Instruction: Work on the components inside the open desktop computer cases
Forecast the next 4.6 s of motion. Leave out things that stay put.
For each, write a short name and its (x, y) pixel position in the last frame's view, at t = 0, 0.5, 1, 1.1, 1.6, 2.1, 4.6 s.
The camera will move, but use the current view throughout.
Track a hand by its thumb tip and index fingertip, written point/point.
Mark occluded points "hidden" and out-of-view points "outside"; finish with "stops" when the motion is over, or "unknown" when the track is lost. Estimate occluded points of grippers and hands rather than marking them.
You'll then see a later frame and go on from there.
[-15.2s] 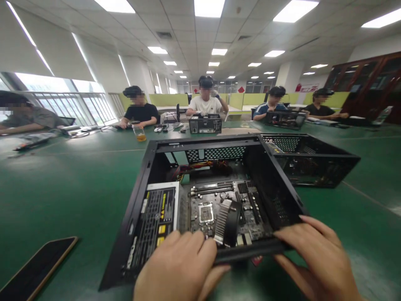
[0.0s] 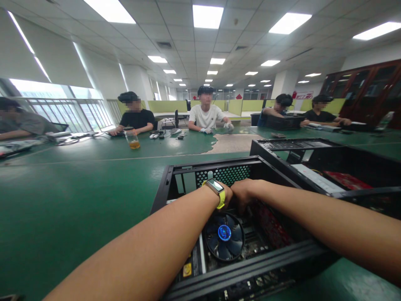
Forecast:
black open computer case with yellow-labelled power supply: (241, 234) (241, 234) (241, 234) (241, 234) (238, 234) (221, 185) hidden
right hand: (245, 218)/(235, 202) (246, 219)/(236, 204) (240, 210)/(236, 199) (236, 194)/(236, 187) (255, 291)/(253, 251) (219, 199)/(226, 183) (256, 209)/(261, 213)

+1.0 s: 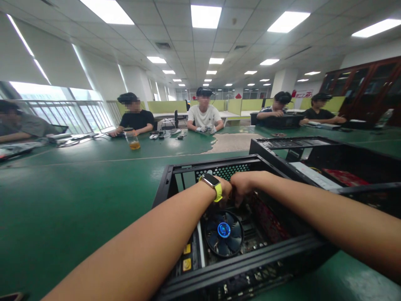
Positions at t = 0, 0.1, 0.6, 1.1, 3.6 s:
black open computer case with yellow-labelled power supply: (240, 232) (240, 232) (237, 231) (220, 184) hidden
right hand: (239, 208)/(236, 197) (235, 192)/(235, 186) (252, 284)/(251, 246) (219, 198)/(225, 181) (255, 207)/(260, 211)

